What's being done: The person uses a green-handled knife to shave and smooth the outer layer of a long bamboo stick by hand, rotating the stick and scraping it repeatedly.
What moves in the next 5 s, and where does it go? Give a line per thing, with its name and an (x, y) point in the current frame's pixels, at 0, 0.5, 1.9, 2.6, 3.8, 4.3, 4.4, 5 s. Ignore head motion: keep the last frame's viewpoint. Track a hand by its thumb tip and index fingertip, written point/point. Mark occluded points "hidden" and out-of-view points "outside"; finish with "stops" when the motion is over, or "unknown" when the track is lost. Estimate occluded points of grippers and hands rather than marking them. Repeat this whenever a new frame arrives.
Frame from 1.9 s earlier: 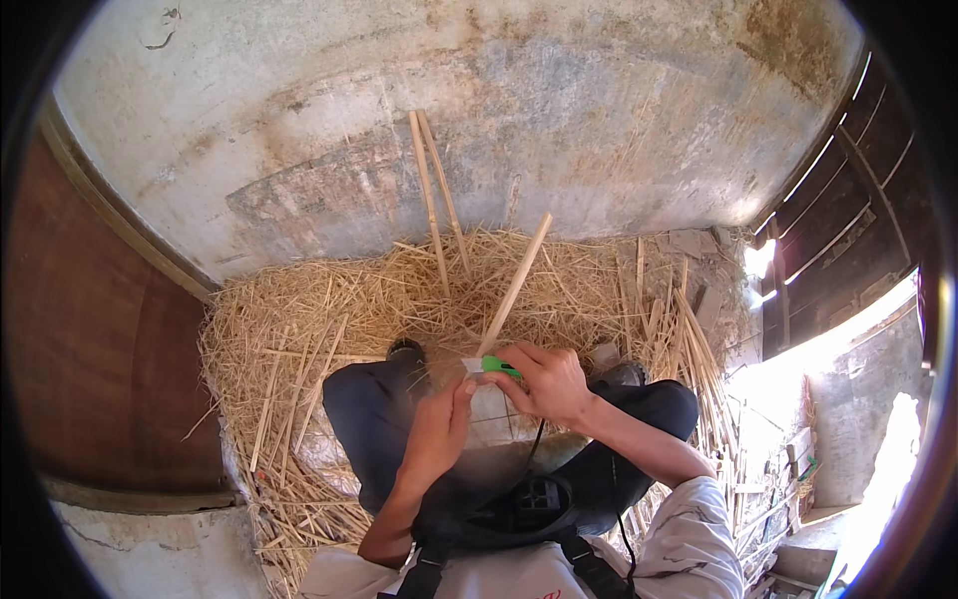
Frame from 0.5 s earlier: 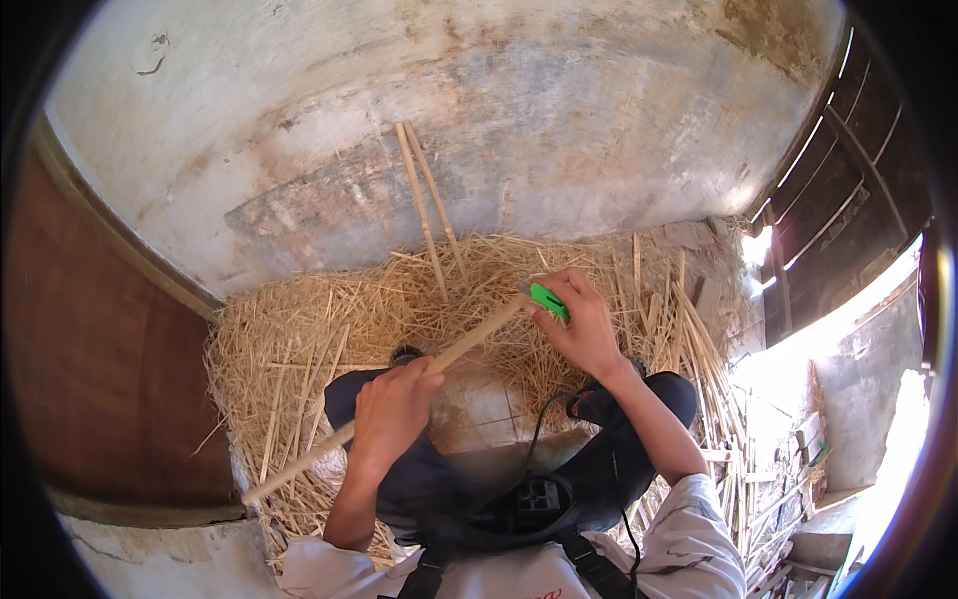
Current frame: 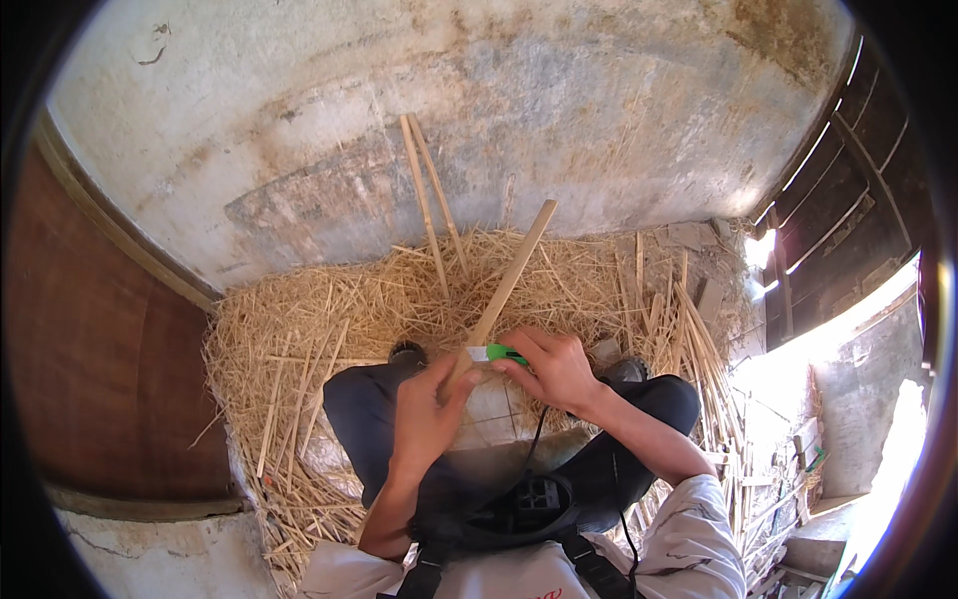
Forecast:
long flat bamboo stick: (500, 297) (501, 300) (497, 307) (499, 342) (485, 326) (489, 319) (491, 335) (492, 312)
green-handled utility knife: (503, 355) (519, 324) (505, 350) (568, 282) (522, 331) (503, 348) (529, 314) (494, 365)
left hand: (477, 372)/(467, 361) (478, 374)/(472, 362) (459, 383)/(479, 387) (461, 409)/(470, 406) (471, 396)/(457, 380) (475, 391)/(461, 376) (475, 401)/(463, 385) (470, 389)/(468, 371)
right hand: (496, 365)/(503, 345) (515, 338)/(524, 321) (498, 362)/(504, 343) (559, 287)/(566, 277) (516, 341)/(524, 325) (500, 358)/(508, 341) (523, 325)/(532, 311) (488, 377)/(495, 359)

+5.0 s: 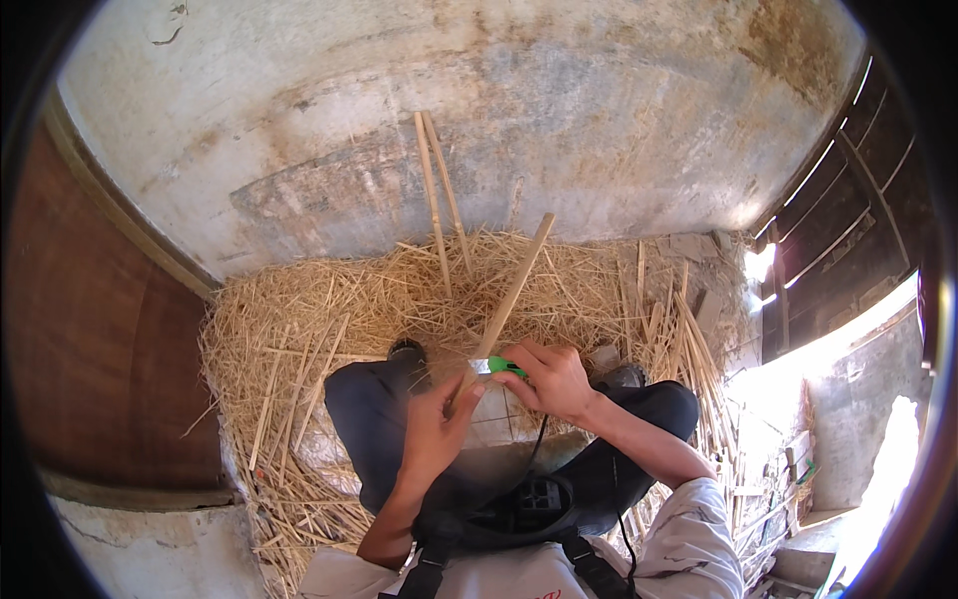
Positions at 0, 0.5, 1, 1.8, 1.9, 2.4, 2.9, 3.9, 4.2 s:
long flat bamboo stick: (501, 313) (493, 328) (497, 341) (504, 322) (505, 318) (496, 330) (494, 339) (492, 337) (500, 319)
green-handled utility knife: (501, 365) (538, 319) (528, 332) (519, 345) (508, 357) (527, 328) (551, 312) (525, 335) (507, 355)
left hand: (477, 388)/(475, 371) (470, 399)/(467, 382) (474, 404)/(471, 390) (468, 402)/(477, 395) (469, 399)/(477, 391) (467, 398)/(472, 388) (462, 411)/(473, 403) (469, 405)/(467, 393) (477, 395)/(469, 379)
right hand: (495, 378)/(502, 360) (532, 328)/(539, 313) (522, 341)/(532, 327) (511, 356)/(520, 340) (503, 369)/(510, 353) (521, 339)/(531, 323) (541, 321)/(550, 308) (521, 341)/(530, 326) (500, 369)/(509, 352)

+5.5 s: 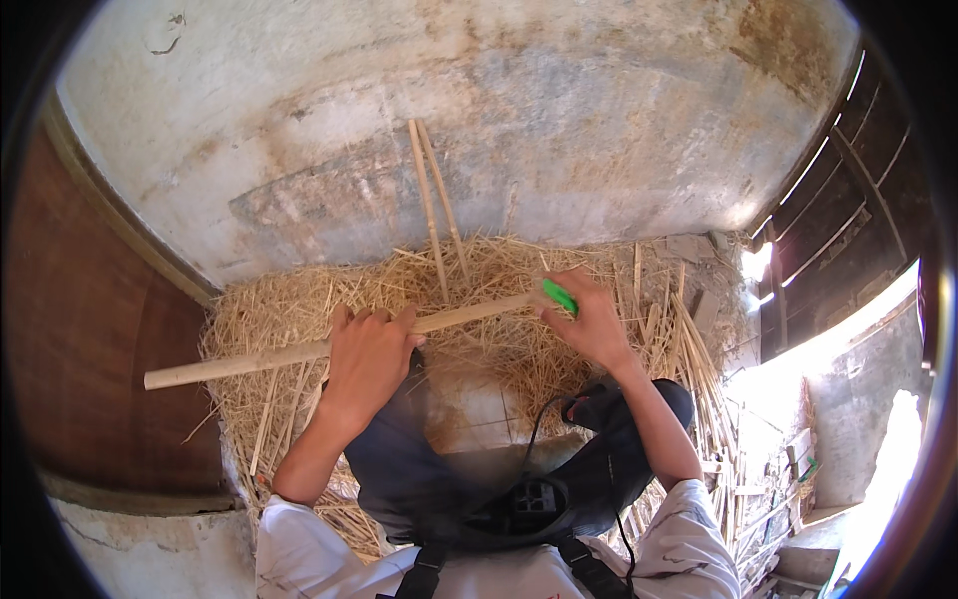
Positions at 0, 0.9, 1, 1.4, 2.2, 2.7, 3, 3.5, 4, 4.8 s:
long flat bamboo stick: (347, 346) (481, 167) (473, 169) (451, 182) (463, 175) (472, 179) (525, 207) (555, 235) (550, 238) (544, 240)
green-handled utility knife: (558, 295) (549, 326) (544, 327) (534, 332) (537, 342) (548, 326) (584, 282) (554, 290) (547, 293) (557, 274)
left hand: (414, 338)/(410, 316) (489, 289)/(484, 252) (502, 299)/(503, 268) (492, 296)/(495, 276) (487, 297)/(491, 269) (479, 296)/(489, 278) (480, 305)/(489, 310) (502, 313)/(504, 332) (500, 320)/(499, 334) (502, 321)/(496, 337)
right hand: (541, 309)/(544, 276) (528, 313)/(512, 320) (522, 319)/(505, 323) (509, 335)/(497, 330) (507, 356)/(499, 337) (523, 338)/(523, 303) (566, 288)/(565, 254) (545, 301)/(550, 280) (538, 300)/(544, 283) (546, 279)/(555, 268)

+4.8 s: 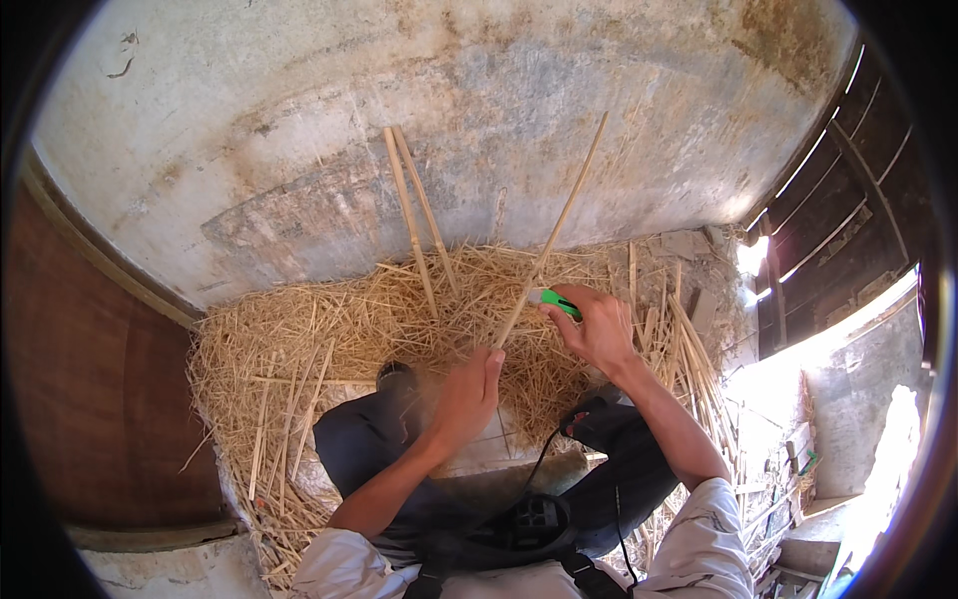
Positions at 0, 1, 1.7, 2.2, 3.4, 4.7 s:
long flat bamboo stick: (540, 262) (543, 260) (561, 279) (576, 280) (537, 256) (552, 262)
green-handled utility knife: (555, 301) (590, 305) (576, 311) (600, 306) (542, 324) (563, 305)
left hand: (498, 355)/(491, 369) (500, 356)/(486, 366) (509, 365)/(493, 368) (515, 369)/(503, 376) (498, 354)/(494, 372) (507, 360)/(492, 377)
right hand: (544, 308)/(553, 293) (556, 317)/(564, 304) (564, 315)/(565, 303) (573, 314)/(576, 319) (534, 334)/(542, 316) (556, 310)/(554, 314)

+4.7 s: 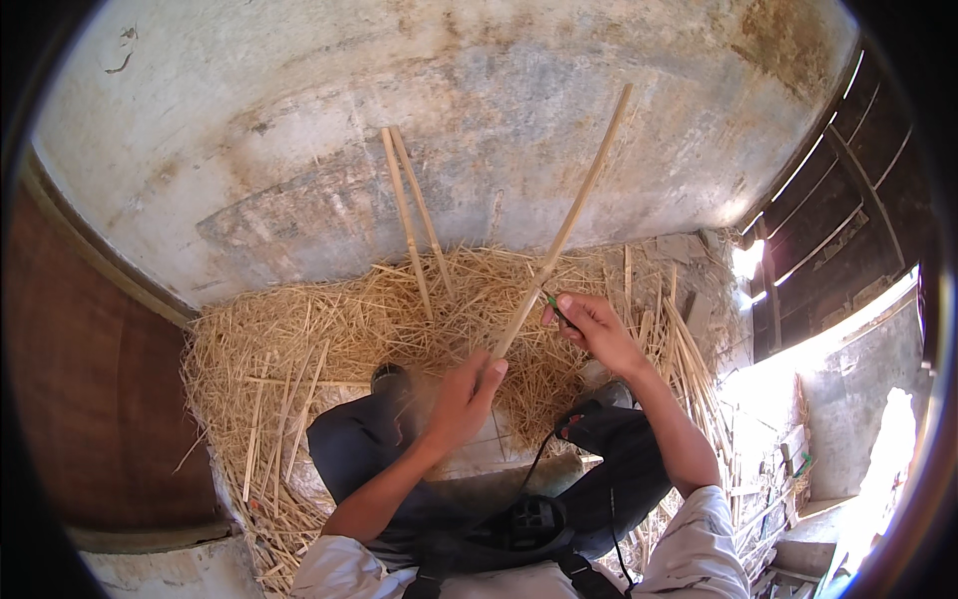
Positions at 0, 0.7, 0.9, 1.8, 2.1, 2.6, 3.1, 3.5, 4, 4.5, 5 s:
long flat bamboo stick: (548, 265) (538, 267) (541, 269) (548, 259) (534, 261) (533, 264) (538, 264) (532, 262) (563, 274) (562, 278) (569, 282)
green-handled utility knife: (558, 308) (551, 312) (563, 303) (558, 307) (529, 333) (542, 316) (558, 302) (584, 315) (585, 297) (582, 302) (598, 300)
right hand: (552, 313)/(549, 317) (542, 318)/(553, 305) (550, 308)/(560, 294) (546, 316)/(554, 304) (520, 340)/(530, 325) (533, 323)/(542, 309) (545, 305)/(553, 301) (556, 321)/(558, 325) (550, 302)/(546, 305) (553, 308)/(553, 310) (561, 311)/(563, 317)

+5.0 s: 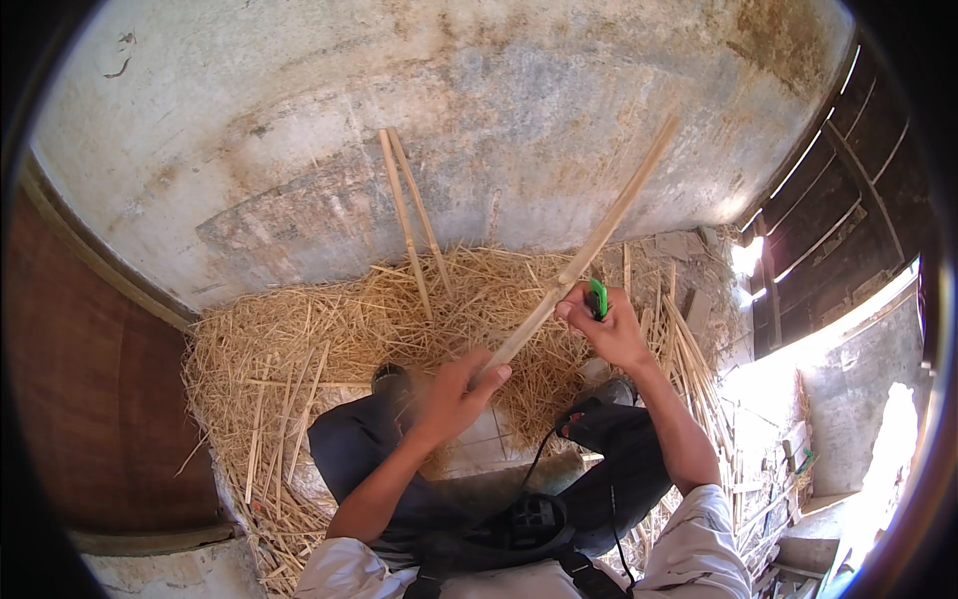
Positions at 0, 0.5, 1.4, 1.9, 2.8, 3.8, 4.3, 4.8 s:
long flat bamboo stick: (567, 280) (579, 294) (553, 281) (567, 282) (540, 259) stops
green-handled utility knife: (597, 298) (608, 306) (575, 309) (593, 301) (579, 304) (531, 328) (536, 319) (553, 299)
left hand: (504, 370)/(491, 379) (507, 376)/(501, 393) (503, 366)/(484, 367) (505, 371)/(488, 374) (497, 360)/(493, 368) (491, 357)/(480, 361) (494, 356)/(485, 358) (496, 358)/(488, 363)
right hand: (560, 309)/(563, 315) (579, 315)/(576, 318) (562, 312)/(564, 299) (568, 313)/(572, 316) (554, 317)/(566, 290) (523, 338)/(530, 320) (528, 327)/(538, 312) (546, 308)/(555, 294)

